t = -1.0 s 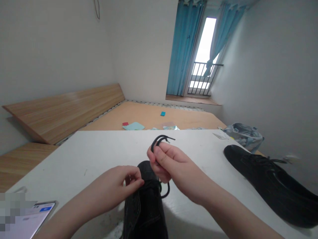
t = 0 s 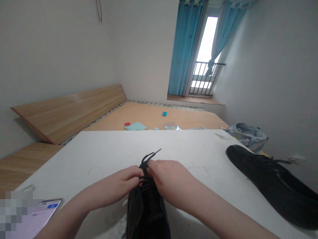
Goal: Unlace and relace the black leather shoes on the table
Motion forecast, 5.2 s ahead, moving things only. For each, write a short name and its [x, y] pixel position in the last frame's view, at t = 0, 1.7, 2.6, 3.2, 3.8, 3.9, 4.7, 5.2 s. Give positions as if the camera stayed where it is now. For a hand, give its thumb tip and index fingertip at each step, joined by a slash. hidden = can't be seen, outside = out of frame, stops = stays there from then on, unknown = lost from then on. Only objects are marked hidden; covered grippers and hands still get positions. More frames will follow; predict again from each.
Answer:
black leather shoe: [148, 208] hidden [143, 208] [138, 208] [138, 208] [138, 208] [150, 194] [149, 198]
black shoelace: [145, 169] [135, 123] [148, 152] [132, 164] [143, 181] [143, 184] [155, 193] [155, 196]
right hand: [153, 174]/[150, 177] [129, 115]/[133, 133] [146, 117]/[144, 126] [138, 153]/[126, 164] [175, 125]/[174, 134] [184, 124]/[184, 134] [166, 195]/[170, 196] [158, 190]/[164, 194]

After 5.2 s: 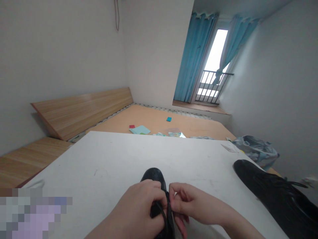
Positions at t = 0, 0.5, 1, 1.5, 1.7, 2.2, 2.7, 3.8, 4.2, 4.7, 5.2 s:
black leather shoe: [158, 209] [150, 215] [144, 215] [145, 210] [144, 211] [146, 211] [155, 220] stops
black shoelace: [162, 208] [162, 191] [142, 199] [144, 202] [143, 202] [145, 204] [148, 189] [159, 182] [157, 178] [166, 184] [151, 184]
left hand: [161, 214]/[165, 218] [156, 182]/[150, 193] [139, 194]/[128, 215] [129, 206]/[126, 214] [129, 206]/[129, 215] [134, 208]/[134, 216] [150, 172]/[152, 186] [168, 185]/[160, 209] [163, 171]/[153, 198] [166, 175]/[172, 187] [162, 186]/[171, 185]
right hand: [166, 202]/[171, 207] [168, 174]/[171, 194] [144, 210]/[149, 212] [151, 217]/[149, 214] [150, 217]/[149, 214] [152, 216]/[150, 219] [160, 170]/[158, 174] [160, 162]/[154, 161] [163, 179]/[164, 182] [188, 175]/[190, 183] [156, 197]/[160, 195]

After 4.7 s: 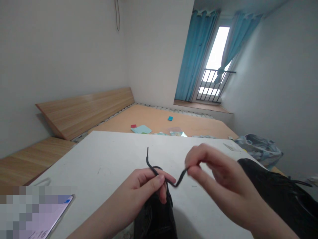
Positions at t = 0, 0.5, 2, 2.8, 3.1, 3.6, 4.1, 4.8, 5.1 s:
black shoelace: [168, 181] [153, 182] [159, 195] [160, 201] [159, 200] [159, 200] [165, 201] [163, 199] [162, 199]
left hand: [168, 172]/[173, 184] [164, 183]/[173, 183] [150, 209]/[150, 211] [147, 205]/[141, 218] [145, 194]/[141, 216] [153, 215]/[153, 226] [159, 206]/[165, 206] [159, 200]/[160, 205] [156, 198]/[158, 204]
right hand: [189, 173]/[191, 180] [159, 195]/[162, 192] [174, 205]/[169, 202] [184, 212]/[184, 206] [186, 217]/[183, 217] [164, 193]/[165, 200] [161, 214]/[169, 220] [166, 202]/[164, 204] [162, 206]/[162, 212]

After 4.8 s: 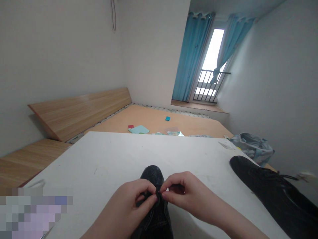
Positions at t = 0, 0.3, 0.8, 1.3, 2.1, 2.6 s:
black leather shoe: [157, 212] [157, 212] [157, 212] [157, 212] [157, 212] [156, 205]
left hand: [155, 196]/[156, 202] [152, 195]/[154, 200] [151, 194]/[155, 199] [152, 193]/[150, 202] [135, 204]/[131, 217] [149, 213]/[148, 213]
right hand: [161, 198]/[159, 201] [157, 202]/[158, 207] [159, 199]/[157, 203] [166, 199]/[164, 203] [188, 204]/[184, 211] [172, 204]/[161, 200]

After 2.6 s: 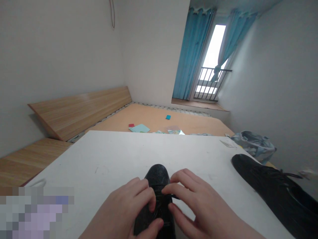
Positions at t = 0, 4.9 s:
black shoelace: [159, 198] [145, 187]
right hand: [174, 204]/[163, 200] [157, 175]/[153, 178]

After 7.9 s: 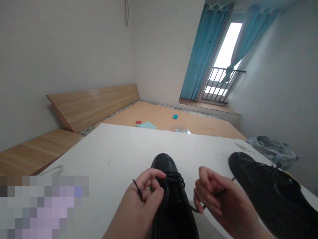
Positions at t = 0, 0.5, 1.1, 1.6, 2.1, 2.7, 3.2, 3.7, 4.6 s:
black shoelace: [175, 186] [176, 185] [172, 187] [179, 176] [175, 187] [170, 185] [172, 195] [181, 176] [176, 186]
left hand: [162, 186]/[164, 181] [167, 203]/[169, 193] [156, 176]/[149, 193] unknown
right hand: [209, 170]/[209, 192] [181, 185]/[178, 184] [177, 174]/[179, 181] [208, 137]/[211, 153] [183, 202]/[192, 214] [182, 198]/[179, 193] [179, 174]/[188, 186] [197, 165]/[202, 180] [177, 217]/[183, 232]

